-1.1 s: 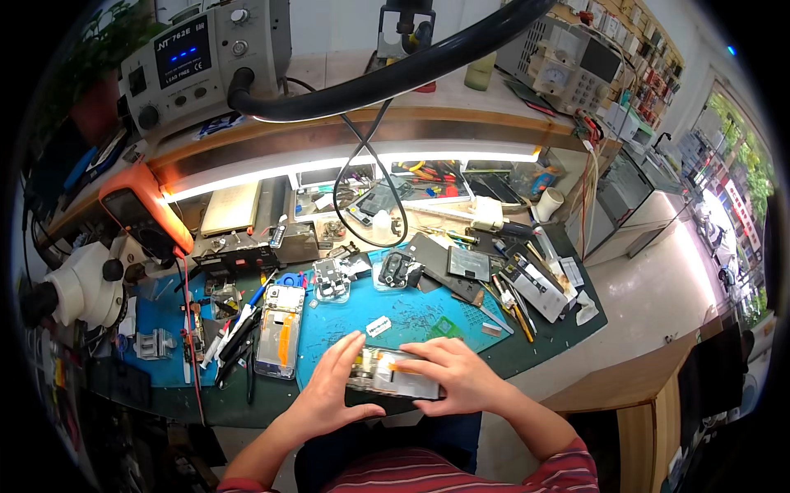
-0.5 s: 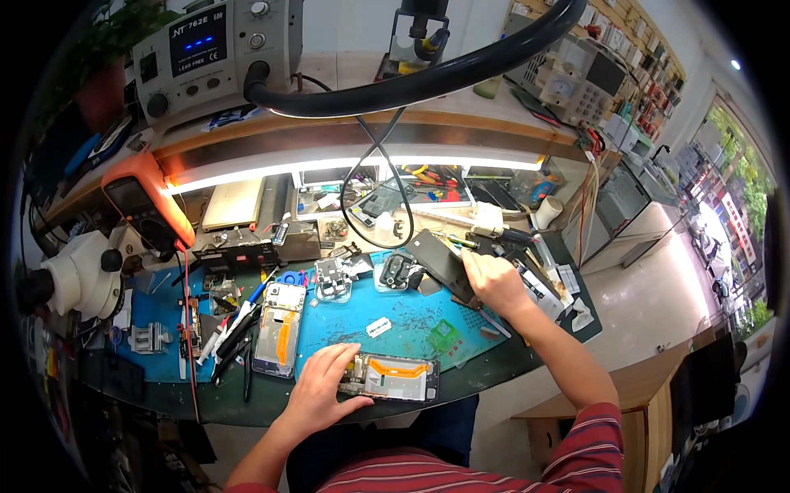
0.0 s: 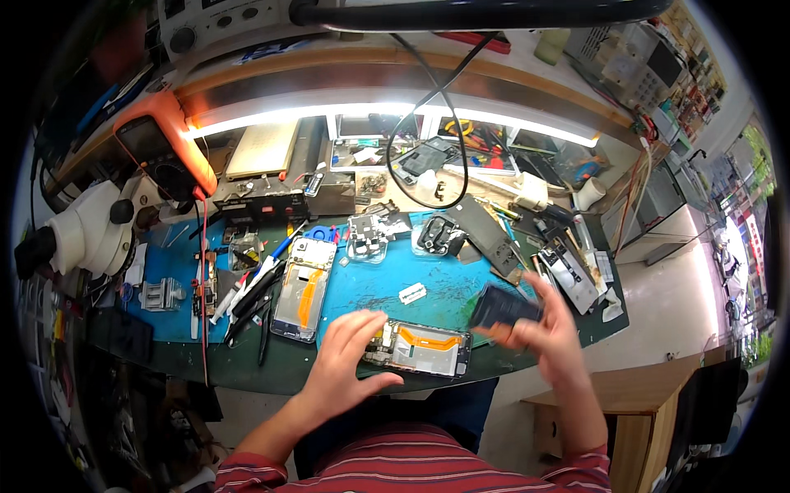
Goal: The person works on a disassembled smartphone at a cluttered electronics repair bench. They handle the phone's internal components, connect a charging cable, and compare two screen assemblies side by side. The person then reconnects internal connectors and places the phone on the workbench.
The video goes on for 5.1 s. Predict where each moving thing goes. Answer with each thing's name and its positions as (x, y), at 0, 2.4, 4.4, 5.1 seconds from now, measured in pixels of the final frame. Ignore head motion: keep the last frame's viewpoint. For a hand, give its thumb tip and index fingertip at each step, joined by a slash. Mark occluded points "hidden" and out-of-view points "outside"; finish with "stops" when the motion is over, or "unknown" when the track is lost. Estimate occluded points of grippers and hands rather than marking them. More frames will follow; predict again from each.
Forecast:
disassembled smartphone body: (416, 349) hidden hidden (439, 356)
black phone battery: (504, 309) hidden hidden (461, 363)
replacement phone screen: hidden (651, 492) (664, 472) (599, 412)
clear plastic screen bag: hidden (653, 492) (672, 473) (634, 420)
right hand: (517, 329)/(523, 279) outside (658, 484)/(662, 476) (629, 413)/(625, 402)

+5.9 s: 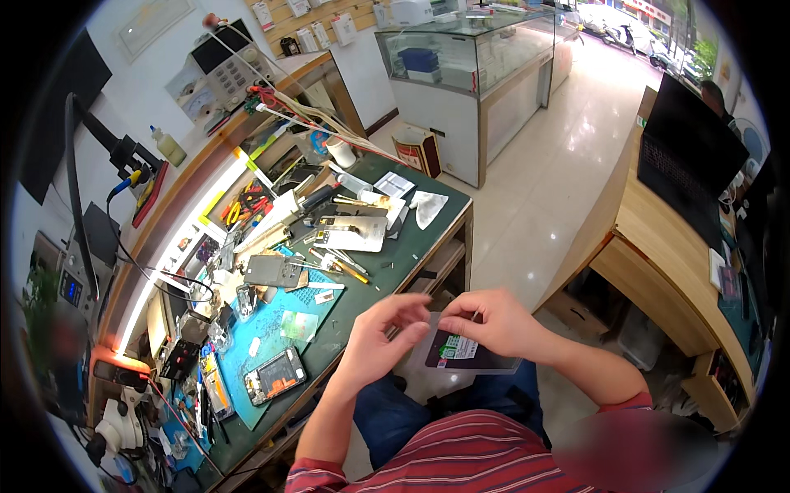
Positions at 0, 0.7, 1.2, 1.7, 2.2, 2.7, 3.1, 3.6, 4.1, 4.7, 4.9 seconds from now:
replacement phone screen: (472, 349) (517, 356) (465, 324) (463, 349) (540, 314) (696, 348) (653, 323) (450, 380) (353, 411) (308, 408) (312, 406)
clear plastic screen bag: (469, 346) (521, 353) (473, 320) (470, 343) (501, 361) (670, 236) (691, 246) (691, 246) hidden hidden hidden
left hand: (417, 323)/(421, 296) (467, 361)/(450, 357) (460, 349)/(449, 322) (457, 360)/(450, 355) (468, 379)/(468, 372) (655, 241)/(655, 246) (640, 275)/(638, 293) (438, 377)/(456, 372) (371, 437)/(367, 422) (324, 430)/(324, 414) (313, 423)/(320, 399)
right hand: (446, 325)/(445, 321) (479, 313)/(478, 317) (498, 286)/(491, 282) (486, 328)/(483, 327) (574, 295)/(558, 303) (724, 359)/(716, 350) (656, 350)/(661, 344) (481, 364)/(442, 316) (354, 448)/(324, 383) (336, 441)/(297, 400) (317, 438)/(272, 400)

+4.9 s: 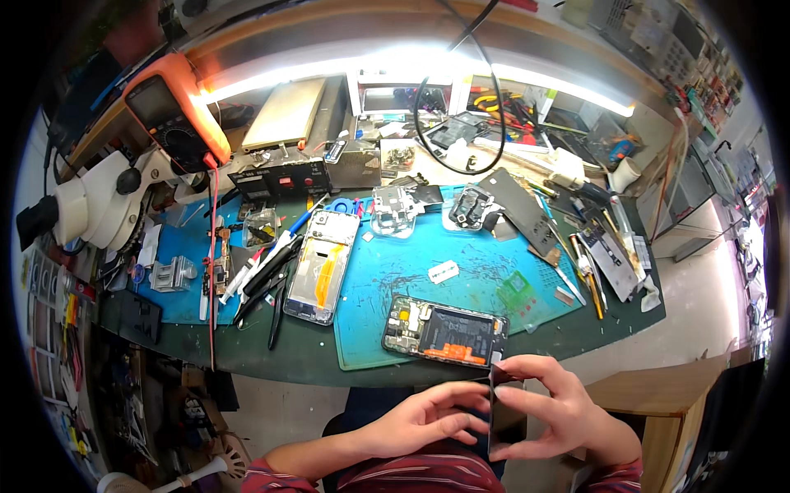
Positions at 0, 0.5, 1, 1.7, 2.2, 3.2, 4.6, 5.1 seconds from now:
replacement phone screen: (504, 409) (506, 397) (507, 335) (517, 332) stops
left hand: (462, 417)/(481, 390) (466, 402)/(485, 388) (431, 345)/(438, 327) (404, 367)/(408, 332) (410, 377)/(422, 337) (404, 377)/(419, 339) stops
right hand: (493, 452)/(493, 390) (491, 436)/(488, 380) (499, 374)/(487, 323) (448, 371)/(446, 339) (444, 369)/(445, 339) (443, 366)/(438, 340) stops

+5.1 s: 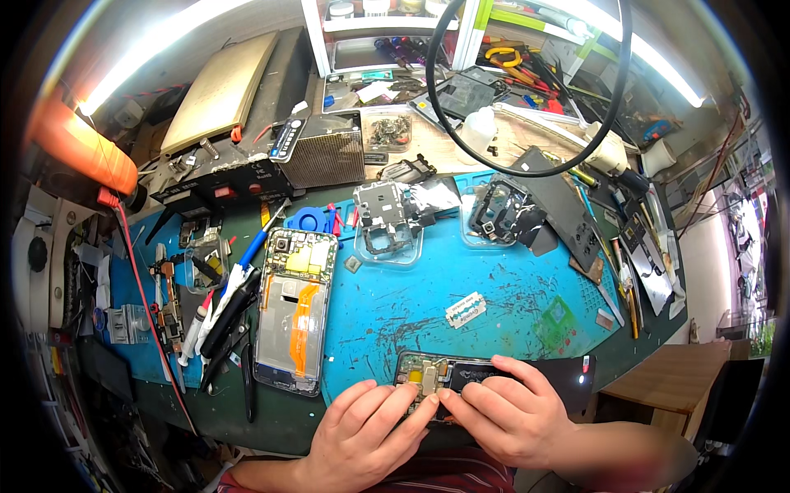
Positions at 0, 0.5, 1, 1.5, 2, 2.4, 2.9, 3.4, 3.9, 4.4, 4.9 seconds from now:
replacement phone screen: (553, 380) (555, 378) (552, 378) (553, 378) (558, 381) (558, 381) (557, 379) (516, 398) (529, 387) (529, 367) (540, 363)
left hand: (410, 431)/(436, 402) (411, 429)/(437, 400) (410, 430)/(435, 401) (410, 430)/(435, 401) (413, 430)/(418, 387) (417, 424)/(439, 368) (412, 420)/(444, 372) (412, 411)/(457, 386) (412, 412)/(439, 374) (394, 403)/(425, 394) (420, 408)/(449, 378)
right hand: (466, 418)/(450, 393) (465, 419)/(453, 395) (468, 418)/(453, 396) (464, 419)/(450, 394) (460, 428)/(468, 393) (455, 429)/(470, 399) (455, 428)/(473, 398) (494, 438)/(524, 396) (515, 425)/(524, 362) (523, 391)/(514, 325) (536, 396)/(547, 331)

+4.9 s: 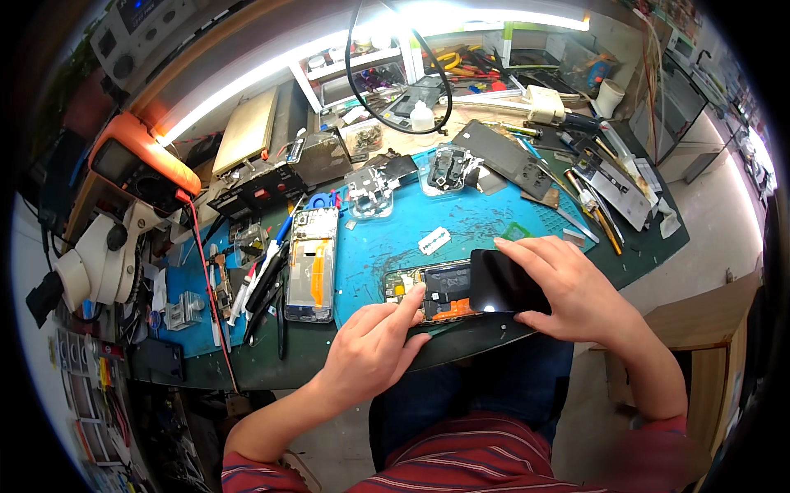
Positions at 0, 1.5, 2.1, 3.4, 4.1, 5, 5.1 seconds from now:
left hand: (418, 338)/(421, 287) (425, 325)/(434, 308) (421, 329)/(426, 313) (424, 330)/(431, 312) (427, 331)/(430, 313) (365, 341)/(368, 319) (365, 342)/(368, 320)
right hand: (524, 318)/(502, 245) (589, 330)/(617, 310) (542, 326)/(564, 308) (544, 327)/(563, 310) (545, 326)/(564, 309) (543, 332)/(561, 314) (542, 333)/(558, 314)

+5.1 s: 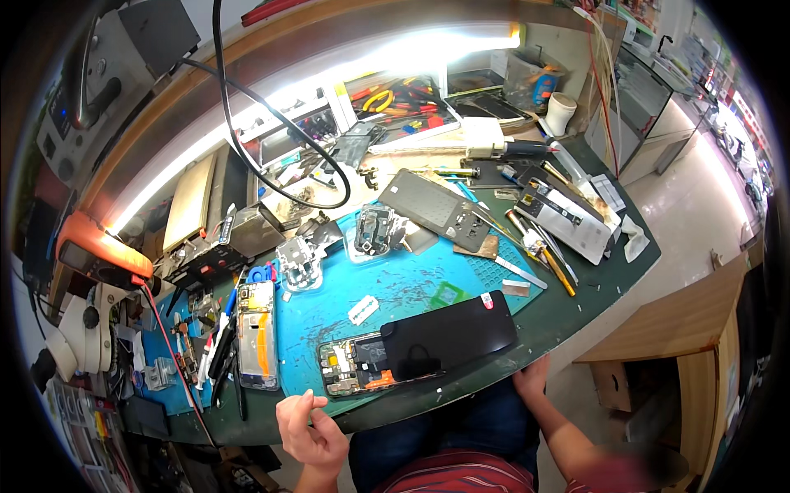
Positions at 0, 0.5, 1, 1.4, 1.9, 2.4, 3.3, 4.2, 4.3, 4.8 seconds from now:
left hand: (311, 406)/(306, 390) (318, 406)/(311, 390) (317, 405)/(313, 387) (318, 402)/(315, 386) (317, 397)/(313, 380) (325, 390)/(319, 370) (323, 391)/(319, 371) (333, 388)/(324, 360) stops

